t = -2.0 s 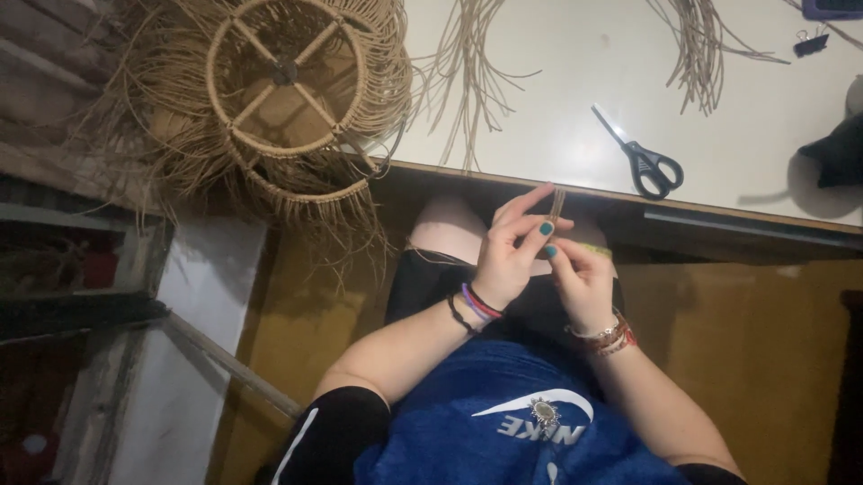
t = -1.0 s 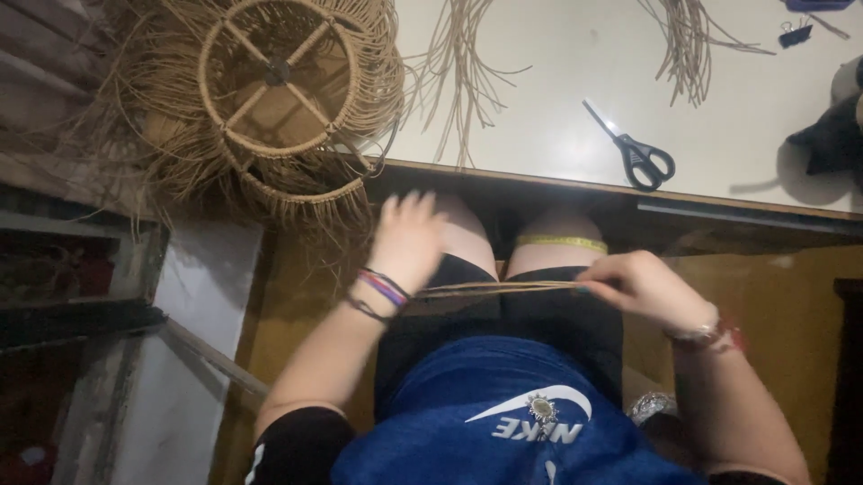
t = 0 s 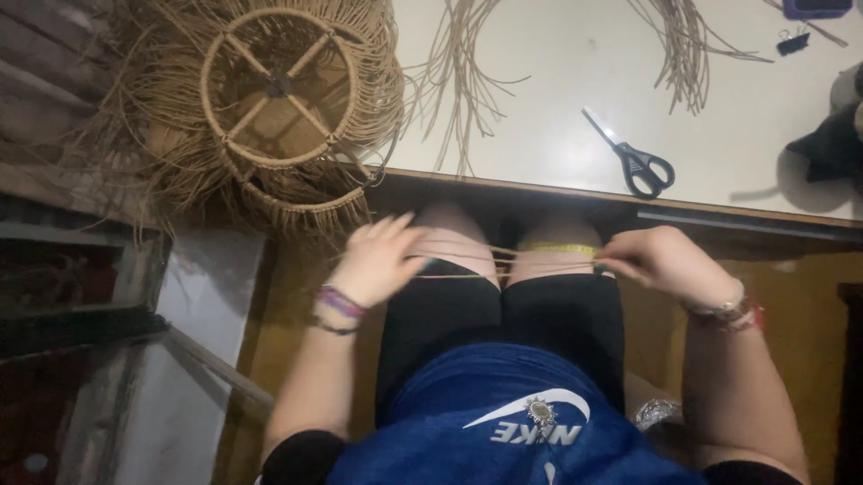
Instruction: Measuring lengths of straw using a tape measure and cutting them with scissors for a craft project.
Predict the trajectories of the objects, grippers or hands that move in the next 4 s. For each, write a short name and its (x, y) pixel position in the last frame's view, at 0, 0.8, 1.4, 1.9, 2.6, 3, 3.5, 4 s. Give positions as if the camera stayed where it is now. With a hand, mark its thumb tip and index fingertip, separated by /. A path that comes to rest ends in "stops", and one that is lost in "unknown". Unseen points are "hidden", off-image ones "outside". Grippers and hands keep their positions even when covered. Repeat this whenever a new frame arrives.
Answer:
black-handled scissors: (626, 154) (620, 156) (562, 264) (554, 265) (611, 159) stops
small bunch of straw strands: (502, 259) (515, 223) (520, 244) (528, 264) (517, 269) (501, 201) (528, 213) (495, 240)
left hand: (428, 259)/(423, 229) (497, 238)/(502, 254) (510, 250)/(510, 271) (521, 279)/(515, 295) (500, 289)/(504, 302) (505, 212)/(524, 214) (528, 221)/(550, 217) (457, 180)/(470, 186)
right hand: (603, 272)/(599, 263) (650, 181)/(658, 152) (568, 306)/(554, 280) (555, 310)/(551, 289) (625, 184)/(626, 177) (536, 249)/(521, 248) (531, 254)/(521, 253) (525, 264)/(516, 261)

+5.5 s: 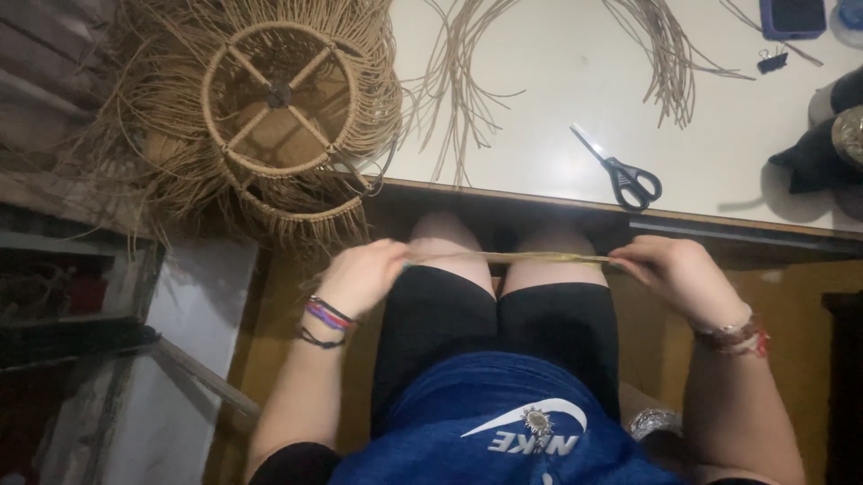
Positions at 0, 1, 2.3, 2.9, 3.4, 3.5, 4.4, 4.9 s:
black-handled scissors: (615, 168) (614, 170) (547, 258) (587, 215) (600, 170) stops
small bunch of straw strands: (506, 256) (508, 216) (518, 249) (505, 252) (509, 257) (505, 244) (540, 224) (536, 228)
left hand: (398, 262)/(403, 254) (489, 231)/(503, 234) (508, 261)/(505, 270) (496, 260)/(493, 278) (496, 270)/(494, 284) (499, 257)/(501, 274) (542, 235)/(553, 238) (536, 208)/(550, 218)
right hand: (620, 270)/(616, 261) (639, 202)/(646, 180) (545, 288)/(543, 282) (572, 252)/(592, 217) (606, 201)/(602, 185) (583, 245)/(547, 248) (535, 263)/(527, 270) (543, 246)/(531, 265)

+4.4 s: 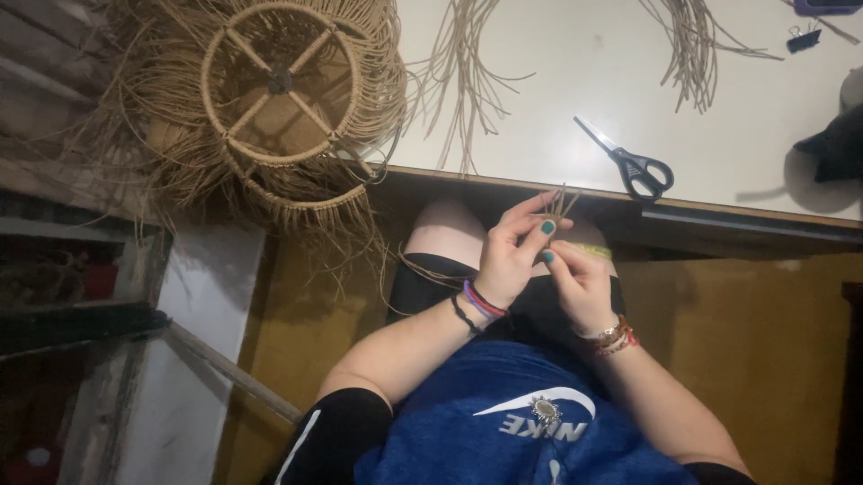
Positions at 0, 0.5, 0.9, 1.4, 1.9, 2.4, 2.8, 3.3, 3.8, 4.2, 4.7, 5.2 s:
black-handled scissors: (623, 159) (623, 159) (623, 159) (623, 159) (623, 159) (623, 159) (623, 159) (623, 162) (595, 267) (568, 247) (571, 254) (648, 159)
small bunch of straw strands: (554, 213) (550, 218) (512, 251) (525, 283) (520, 243) (386, 277) (376, 281) (533, 215) (516, 203) (537, 232) (539, 239) (546, 245)
left hand: (556, 224)/(567, 228) (550, 197)/(565, 208) (486, 183)/(498, 177) (478, 217)/(451, 175) (464, 245)/(468, 240) (572, 285)/(580, 229) (554, 266)/(554, 258) (521, 226)/(527, 237) (506, 218)/(511, 225) (535, 238)/(535, 240) (531, 242)/(552, 244) (536, 260)/(564, 230)
right hand: (547, 253)/(538, 260) (557, 236)/(544, 256) (581, 281)/(574, 291) (588, 293)/(586, 291) (640, 265)/(633, 262) (556, 288)/(572, 273) (571, 250)/(563, 245) (658, 187)/(658, 152) (607, 311)/(587, 281) (565, 280)/(559, 277) (559, 284)/(565, 285) (662, 187)/(672, 170)

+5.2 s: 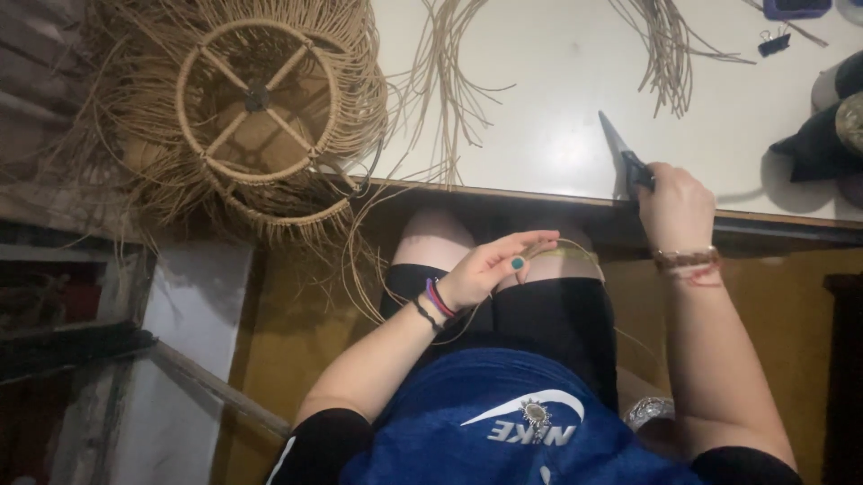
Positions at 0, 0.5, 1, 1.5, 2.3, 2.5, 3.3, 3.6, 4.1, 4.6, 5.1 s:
yellow tape measure: (574, 255) (574, 255) (574, 255) (574, 255) (574, 255) (562, 253) (541, 283) (539, 313) (509, 301) (526, 263) (538, 249)
small bunch of straw strands: (531, 251) (540, 258) (551, 199) outside hidden hidden hidden hidden hidden hidden hidden
long single straw strand: hidden hidden hidden (675, 135) (627, 218) (589, 241) hidden hidden hidden (562, 236) (537, 254)
left hand: (521, 266)/(548, 235) (525, 263)/(539, 277) (423, 253)/(435, 259) (480, 73)/(482, 51) (534, 247)/(547, 241) (533, 273)/(547, 251) (487, 269)/(490, 272) (522, 319)/(523, 313) (516, 319)/(510, 309) (500, 260)/(501, 257) (527, 258)/(527, 244)
right hand: (643, 189)/(652, 172) (567, 276)/(557, 270) (720, 210)/(706, 206) (677, 179)/(662, 161) (643, 230)/(625, 237) (603, 259)/(591, 256) (601, 278)/(592, 274) (529, 281)/(523, 265) (523, 292)/(508, 287) (564, 251)/(563, 245) (544, 266)/(541, 268)

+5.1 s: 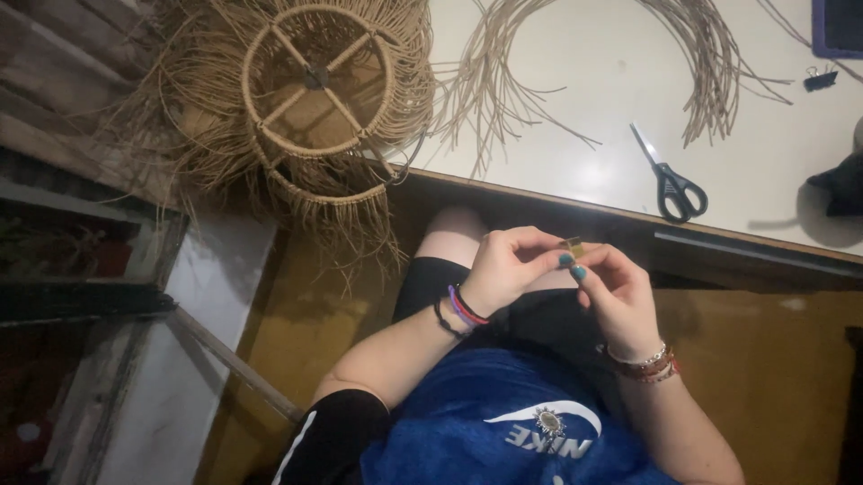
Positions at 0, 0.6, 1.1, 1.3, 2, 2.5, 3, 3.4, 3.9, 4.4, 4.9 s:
yellow tape measure: (573, 251) (568, 248) (511, 236) (499, 250) (563, 284) (534, 287) (588, 282) (583, 260) (566, 265) stops
long single straw strand: (572, 256) (567, 254) (510, 231) (498, 241) (564, 278) (529, 282) (553, 267) (574, 253) (552, 262) (545, 256) (546, 259)
left hand: (562, 258)/(563, 245) (558, 245)/(556, 240) (412, 181)/(409, 173) (390, 195)/(388, 190) (530, 275)/(531, 275) (408, 263)/(409, 274) (574, 273)/(570, 293) (503, 245)/(507, 255) (455, 250)/(456, 265) stops
right hand: (578, 268)/(573, 271) (574, 266)/(574, 252) (617, 296)/(613, 292) (618, 301)/(611, 298) (610, 295)/(604, 289) (660, 310)/(653, 310) (600, 280)/(598, 277) (645, 275)/(639, 269) (650, 284)/(645, 283) (636, 283)/(619, 268) (633, 277)/(622, 267)

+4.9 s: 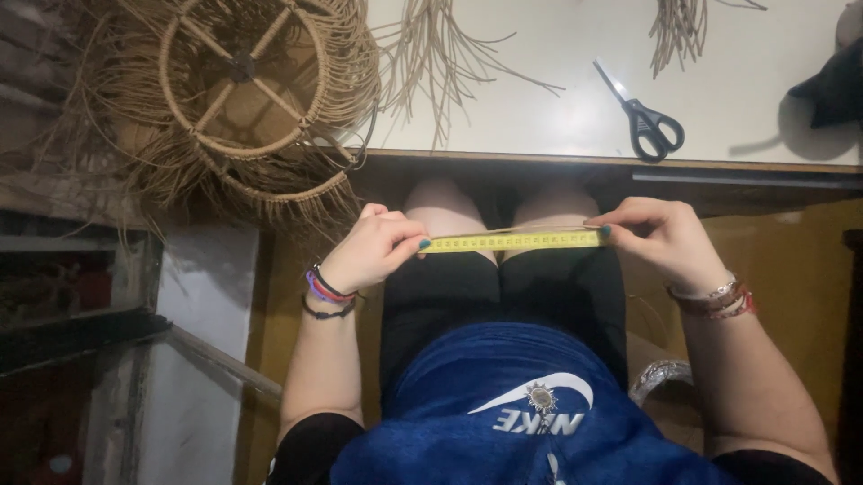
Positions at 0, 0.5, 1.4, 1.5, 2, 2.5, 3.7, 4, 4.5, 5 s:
black-handled scissors: (636, 112) (636, 112) (636, 112) (636, 112) (641, 112) (635, 176) (593, 160) (616, 113) (598, 113) (598, 113)
yellow tape measure: (512, 241) (514, 243) (517, 256) (413, 253) (492, 242) stops
long single straw strand: (512, 230) (512, 237) (531, 251) (536, 244) (571, 200) (539, 174) (532, 198) (560, 222) (579, 175) (531, 211)
left hand: (418, 241)/(422, 253) (422, 241)/(424, 253) (502, 253)/(505, 233) (531, 248)/(535, 240) (515, 214)/(519, 214) (486, 199)/(492, 204) (499, 211)/(499, 226) (521, 237)/(527, 240) (526, 181)/(532, 192) (530, 184)/(534, 179)
right hand: (605, 236)/(594, 226) (605, 242)/(598, 235) (559, 255)/(565, 255) (553, 248)/(559, 248) (668, 138)/(678, 103) (623, 218)/(613, 190) (576, 204)/(610, 153) (633, 139)/(651, 124) (583, 195)/(563, 199) (541, 223)/(523, 221)

